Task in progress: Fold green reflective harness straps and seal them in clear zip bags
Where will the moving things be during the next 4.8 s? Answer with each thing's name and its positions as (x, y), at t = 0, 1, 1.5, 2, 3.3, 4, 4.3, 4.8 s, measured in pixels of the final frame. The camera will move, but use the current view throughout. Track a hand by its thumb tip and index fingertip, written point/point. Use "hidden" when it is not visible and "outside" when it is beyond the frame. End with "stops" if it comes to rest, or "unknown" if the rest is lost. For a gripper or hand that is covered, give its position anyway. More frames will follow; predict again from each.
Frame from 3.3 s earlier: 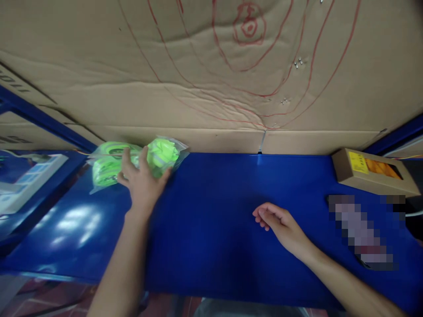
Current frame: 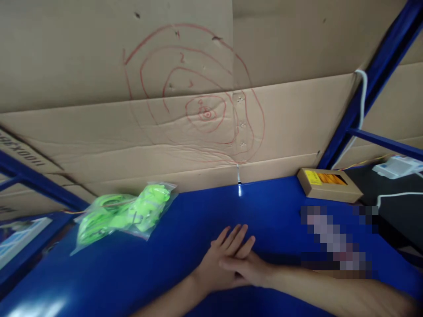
green reflective harness strap: (151, 202) (204, 205) (208, 220) (204, 239) (221, 232) (223, 193) stops
clear zip bag: (153, 201) (206, 204) (209, 221) (205, 242) (209, 237) (162, 204) (229, 241) (283, 179)
green reflective harness strap: (140, 221) (140, 221) (140, 221) (140, 221) (140, 221) (140, 221) (140, 221) (166, 206)
clear zip bag: (140, 224) (140, 224) (140, 224) (140, 224) (140, 224) (140, 224) (140, 224) (166, 208)
left hand: (252, 278)/(256, 241) (192, 219)/(200, 203) (189, 222)/(193, 202) (223, 242)/(215, 248) (218, 248)/(218, 211) (173, 204)/(165, 194) (231, 263)/(229, 222) (173, 211)/(166, 199)
right hand: (220, 265)/(212, 242) (241, 220)/(235, 215) (232, 229)/(232, 221) (225, 245)/(231, 249) (229, 231)/(238, 233) (243, 211)/(244, 206) (229, 242)/(227, 218) (286, 187)/(285, 169)

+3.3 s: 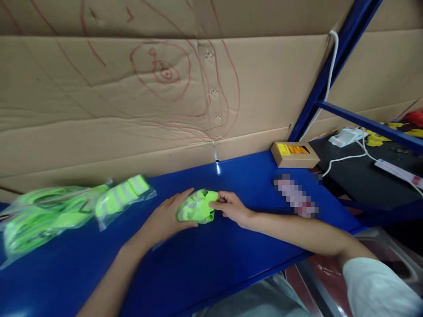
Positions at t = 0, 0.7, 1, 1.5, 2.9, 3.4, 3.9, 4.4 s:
green reflective harness strap: (200, 207) (200, 170) stops
clear zip bag: (187, 213) (120, 188) (207, 213) (257, 151) (255, 163) stops
green reflective harness strap: (123, 196) (123, 196) (123, 196) (132, 190) (192, 206) (210, 208) (208, 204) (214, 205)
clear zip bag: (124, 199) (124, 199) (124, 199) (132, 192) (190, 211) (211, 212) (210, 206) (214, 206)
left hand: (198, 221)/(195, 188) (138, 187)/(125, 177) (210, 232)/(206, 196) (142, 195)/(130, 184) (173, 200)/(200, 197) (212, 232)/(205, 217) (216, 231)/(214, 232) (219, 232)/(214, 239)
right hand: (207, 204)/(217, 205) (220, 185)/(221, 180) (208, 214)/(205, 193) (260, 158)/(260, 141) (212, 241)/(209, 206) (222, 212)/(223, 203) (217, 217)/(230, 210) (224, 233)/(238, 227)

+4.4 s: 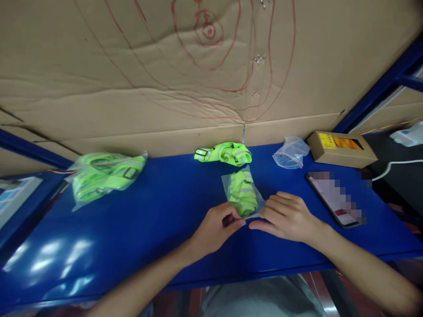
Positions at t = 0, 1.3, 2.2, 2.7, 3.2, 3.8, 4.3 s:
green reflective harness strap: (243, 192) (237, 187) (237, 191) (235, 196) (228, 199) (236, 188) (238, 184)
clear zip bag: (243, 194) (239, 189) (237, 192) (236, 200) (228, 201) (239, 189) (236, 183)
left hand: (245, 220)/(239, 225) (232, 206)/(230, 213) (237, 212)/(234, 221) (224, 202)/(223, 208) (237, 228)/(240, 229) (226, 208)/(213, 171) (211, 184)/(208, 183)
right hand: (252, 223)/(267, 220) (246, 230)/(240, 229) (249, 216)/(243, 215) (239, 236)/(239, 230) (251, 214)/(237, 205) (254, 194)/(244, 189) (257, 186)/(248, 186)

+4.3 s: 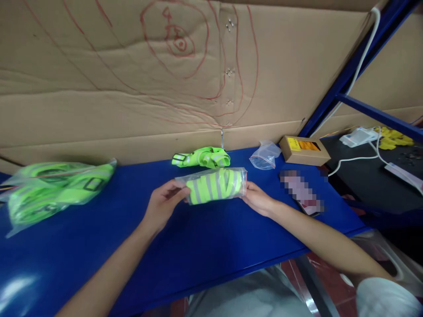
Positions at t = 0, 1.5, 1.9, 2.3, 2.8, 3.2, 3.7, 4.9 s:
green reflective harness strap: (213, 186) (197, 185) stops
clear zip bag: (213, 186) (231, 182) (265, 144) (260, 152) (260, 154) (259, 150) (263, 151) (263, 151)
green reflective harness strap: (51, 174) (51, 174) (51, 174) (51, 174) (51, 174) (51, 174) (57, 183) (184, 247)
clear zip bag: (50, 174) (50, 174) (50, 174) (50, 174) (50, 174) (50, 174) (56, 183) (184, 244)
left hand: (189, 188)/(186, 188) (211, 211)/(216, 201) (210, 213)/(222, 203) (209, 212)/(222, 202) (211, 213)/(221, 203) (197, 193)/(196, 192) (106, 186)/(83, 172) (185, 208)/(185, 214)
right hand: (233, 187)/(226, 187) (244, 182)/(246, 179) (281, 153)/(279, 151) (270, 144)/(267, 133) (248, 156)/(258, 149) (251, 152)/(256, 138) (228, 197)/(223, 187) (220, 221)/(207, 211)

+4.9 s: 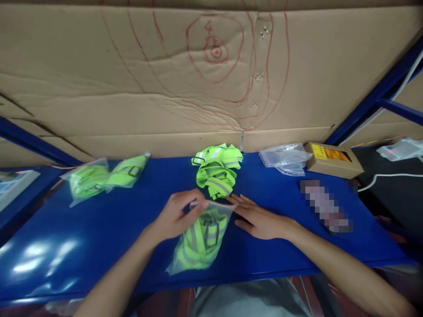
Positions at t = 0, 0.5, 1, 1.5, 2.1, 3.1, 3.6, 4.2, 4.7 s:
green reflective harness strap: (202, 240) (207, 255) (208, 250) (202, 258) (211, 252) (214, 231) (221, 239) (224, 233) (220, 207)
clear zip bag: (202, 237) (209, 253) (214, 245) (211, 250) (217, 248) (217, 227) (222, 236) (225, 233) (224, 207)
left hand: (205, 203)/(204, 208) (229, 214)/(224, 221) (227, 220)/(214, 230) (235, 231)/(223, 234) (231, 235)/(226, 238) (220, 209)/(210, 220) (227, 228)/(226, 234) (234, 240)/(235, 226) (220, 218)/(222, 188)
right hand: (234, 221)/(223, 210) (233, 226)/(237, 232) (234, 221)/(240, 225) (236, 239)/(241, 237) (234, 239)/(235, 238) (240, 208)/(240, 207) (227, 239)/(225, 231) (229, 236)/(232, 229) (249, 200)/(253, 198)

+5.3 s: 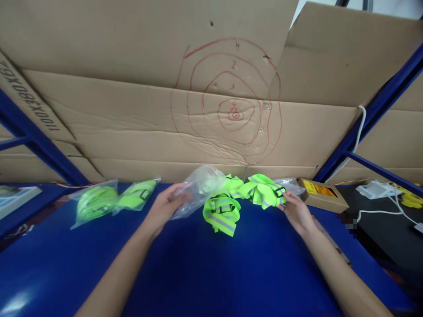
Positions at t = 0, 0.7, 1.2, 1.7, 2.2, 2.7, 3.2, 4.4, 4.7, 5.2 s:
green reflective harness strap: (264, 191) (251, 209) stops
clear zip bag: (197, 189) (246, 237) (278, 187) (280, 183) (280, 193) stops
zip bag with green harness strap inside: (137, 195) (137, 195) (143, 189) (158, 179) (235, 218) (238, 223) (223, 250) (216, 237) stops
left hand: (193, 194)/(191, 186) (236, 241)/(237, 220) (162, 188)/(153, 178) (157, 183)/(153, 174) (231, 235)/(246, 230) (233, 239)/(240, 236) (245, 258)/(240, 267) (238, 244)/(240, 246) stops
right hand: (282, 192)/(282, 198) (255, 252)/(244, 226) (279, 197)/(283, 181) (275, 199)/(280, 182) (271, 204)/(267, 208) (260, 216)/(259, 224) (237, 280)/(246, 277) (240, 243)/(241, 246) (241, 245)/(242, 250) (242, 248)/(243, 251)

